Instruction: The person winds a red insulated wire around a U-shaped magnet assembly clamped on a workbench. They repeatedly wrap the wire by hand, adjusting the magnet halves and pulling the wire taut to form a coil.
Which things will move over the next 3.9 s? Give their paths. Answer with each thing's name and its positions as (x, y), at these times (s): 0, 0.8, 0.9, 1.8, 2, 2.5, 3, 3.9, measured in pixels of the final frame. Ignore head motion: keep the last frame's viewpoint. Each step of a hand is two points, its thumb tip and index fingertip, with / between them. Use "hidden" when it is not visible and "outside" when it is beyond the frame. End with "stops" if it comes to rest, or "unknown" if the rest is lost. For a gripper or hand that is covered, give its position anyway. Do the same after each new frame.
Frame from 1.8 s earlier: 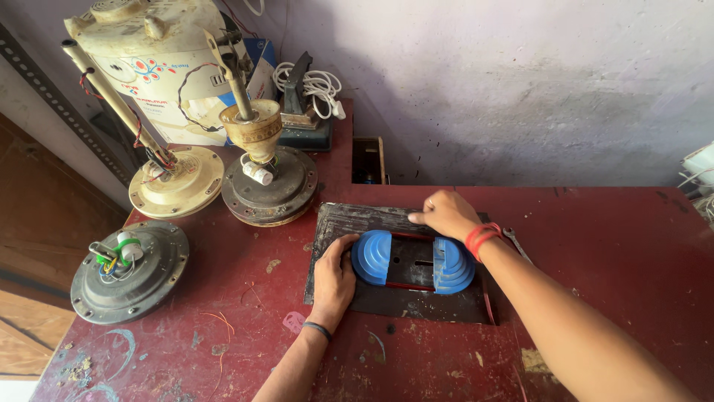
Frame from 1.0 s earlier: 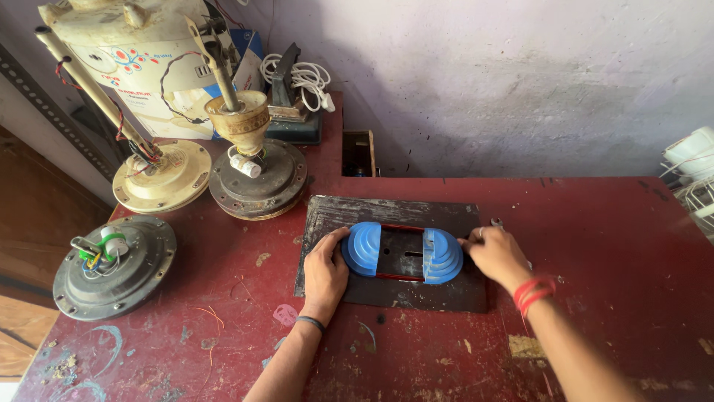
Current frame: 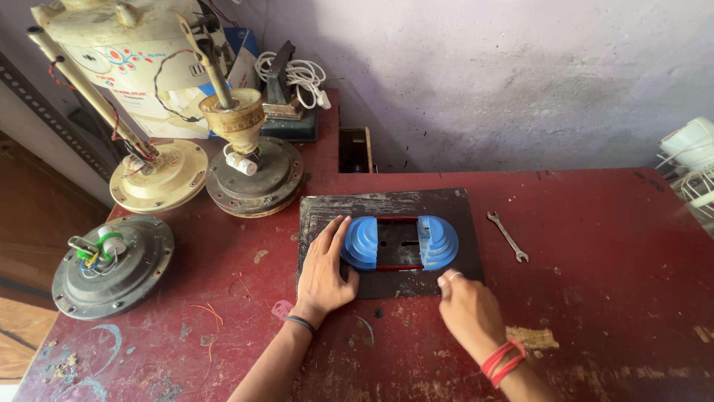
red insulated winding wire: (402, 268) (398, 267) (397, 266) (384, 237) (368, 210) (400, 268) stops
left hand: (349, 271)/(346, 216) (385, 285)/(353, 220) (378, 278)/(355, 220) (336, 260)/(340, 220) (334, 250)/(339, 222) (334, 240)/(332, 225) (335, 238)/(326, 240) (333, 239)/(327, 241)
right hand: (446, 278)/(447, 288) (346, 309)/(355, 324) (341, 310)/(351, 323) (400, 235)/(407, 237) (382, 197)/(391, 196) (384, 192)/(409, 189) (390, 200)/(415, 203) (457, 224)/(465, 240)

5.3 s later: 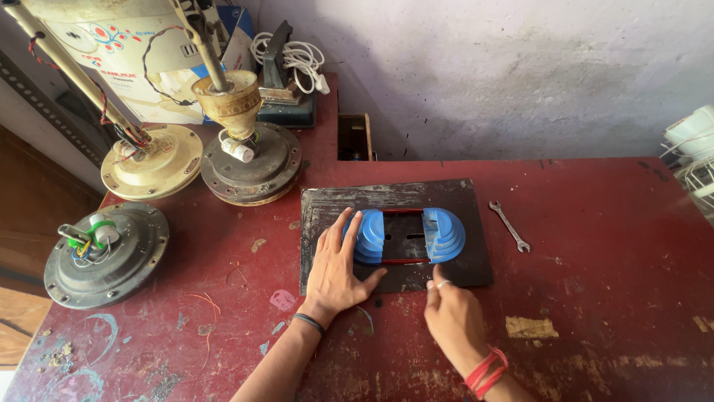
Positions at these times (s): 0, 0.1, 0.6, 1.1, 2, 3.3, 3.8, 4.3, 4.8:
red insulated winding wire: (406, 261) (407, 261) (407, 262) (406, 261) (388, 214) (407, 261) stops
left hand: (381, 274)/(355, 211) (386, 278)/(360, 211) (389, 283)/(363, 214) (386, 271)/(364, 214) (350, 260)/(356, 222) (336, 233)/(338, 228) (338, 235)/(339, 230) (339, 235)/(343, 227) (346, 259)/(356, 212)
right hand: (434, 284)/(438, 263) (420, 285)/(429, 265) (361, 307)/(375, 306) (363, 304)/(368, 308) (402, 204)/(405, 199) (410, 195)/(433, 197) (468, 225)/(478, 234) (465, 259)/(466, 246) (447, 268)/(462, 250)

